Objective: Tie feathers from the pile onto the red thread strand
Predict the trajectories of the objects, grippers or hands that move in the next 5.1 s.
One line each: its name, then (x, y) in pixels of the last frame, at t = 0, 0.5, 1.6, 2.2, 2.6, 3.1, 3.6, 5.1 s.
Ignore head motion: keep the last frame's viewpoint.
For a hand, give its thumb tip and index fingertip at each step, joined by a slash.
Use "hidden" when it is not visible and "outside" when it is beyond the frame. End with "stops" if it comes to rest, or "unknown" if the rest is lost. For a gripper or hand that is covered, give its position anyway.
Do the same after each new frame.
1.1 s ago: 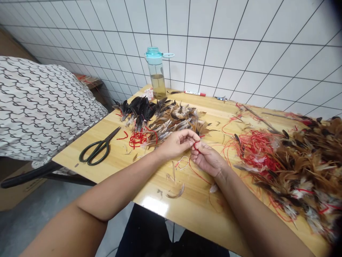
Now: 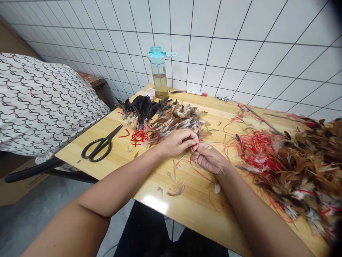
left hand: (196, 142)/(197, 145) (195, 142)/(195, 140) (196, 140)/(194, 138) (193, 146)/(197, 145) (194, 142)/(197, 144) (194, 141)/(196, 144) (194, 144)/(195, 144) (192, 144)/(191, 146)
right hand: (196, 147)/(195, 148) (195, 147)/(195, 148) (196, 143)/(196, 144) (197, 144)/(193, 146) (198, 143)/(194, 143) (195, 145)/(192, 143) (200, 143)/(193, 144) (207, 144)/(203, 145)

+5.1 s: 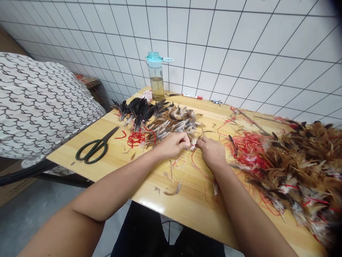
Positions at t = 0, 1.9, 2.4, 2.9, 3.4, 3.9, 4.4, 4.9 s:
small bunch of brown and white feathers: hidden hidden hidden hidden hidden (184, 172) (204, 161) (199, 153)
left hand: (188, 145)/(187, 147) (181, 139)/(184, 140) (180, 138)/(182, 139) (179, 135)/(181, 136) (173, 194)/(172, 188) (180, 172)/(179, 173) (198, 145)/(197, 145) (201, 153)/(199, 154)
right hand: (202, 145)/(198, 146) outside unknown

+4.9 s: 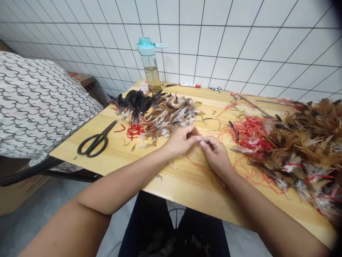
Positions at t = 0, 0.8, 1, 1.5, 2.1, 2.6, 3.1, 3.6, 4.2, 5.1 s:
small bunch of brown and white feathers: (199, 138) (217, 131) (218, 130) (206, 140) (210, 134) stops
left hand: (201, 138)/(199, 139) (225, 178)/(219, 180) (218, 162)/(215, 165) (201, 144)/(203, 146) (191, 132)/(193, 132) (193, 133)/(192, 132) (209, 143)/(205, 140) (211, 142)/(203, 142) (182, 133)/(182, 133) (192, 139)/(194, 139)
right hand: (200, 142)/(199, 145) (218, 133)/(213, 136) (218, 134)/(214, 137) (206, 143)/(202, 145) (209, 140)/(208, 145) (209, 141)/(208, 145) (205, 143)/(204, 148) (203, 144)/(201, 149) (206, 143)/(204, 147) (207, 142)/(205, 146)

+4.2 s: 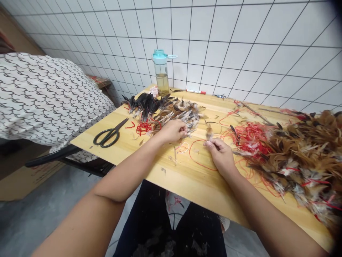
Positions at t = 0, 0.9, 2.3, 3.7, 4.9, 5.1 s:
small bunch of brown and white feathers: (209, 133) (209, 135) (210, 134) (204, 140) (203, 138) (208, 135)
left hand: (185, 133)/(185, 133) (194, 138)/(196, 139) (188, 131)/(188, 131) (194, 142)/(197, 142) (194, 131)/(196, 131) (182, 125)/(183, 126)

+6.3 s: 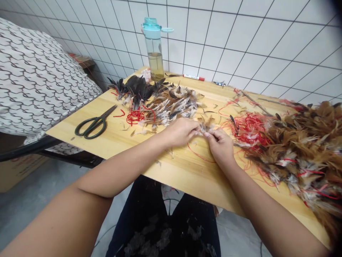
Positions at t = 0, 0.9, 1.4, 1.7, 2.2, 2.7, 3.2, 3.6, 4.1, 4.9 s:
small bunch of brown and white feathers: (205, 126) (216, 126) (218, 125) (217, 123) (221, 123) (210, 125) (216, 125) (213, 125) (210, 125) (213, 124)
left hand: (197, 132)/(197, 134) (189, 126)/(191, 128) (190, 125)/(195, 126) (208, 134)/(208, 130) (199, 128)/(201, 131) (201, 130)/(199, 133) (200, 126)/(201, 127) (198, 136)/(199, 137) (198, 132)/(200, 132) (201, 135)/(201, 138)
right hand: (206, 133)/(204, 138) (213, 130)/(213, 136) (215, 128)/(215, 133) (213, 128)/(212, 133) (217, 129)/(215, 134) (209, 132)/(208, 137) (211, 131)/(210, 137) (211, 132)/(211, 139) (208, 133)/(209, 139) (211, 131)/(210, 136)

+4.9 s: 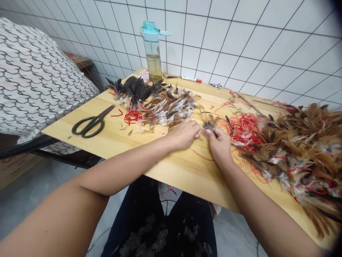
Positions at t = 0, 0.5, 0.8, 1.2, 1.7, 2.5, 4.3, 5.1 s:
small bunch of brown and white feathers: (208, 124) (205, 125) (211, 124) (207, 123) (203, 123) (198, 126) hidden (208, 124)
left hand: (197, 134)/(197, 137) (199, 132)/(196, 132) (193, 117)/(196, 115) (202, 131)/(201, 134) (202, 128)/(198, 130) (202, 125)/(196, 128) (174, 121)/(175, 119) (197, 128)/(196, 129)
right hand: (207, 130)/(205, 135) (201, 134)/(201, 138) (206, 131)/(204, 133) (205, 132)/(204, 139) (200, 133)/(197, 136) (200, 133)/(197, 134) unknown

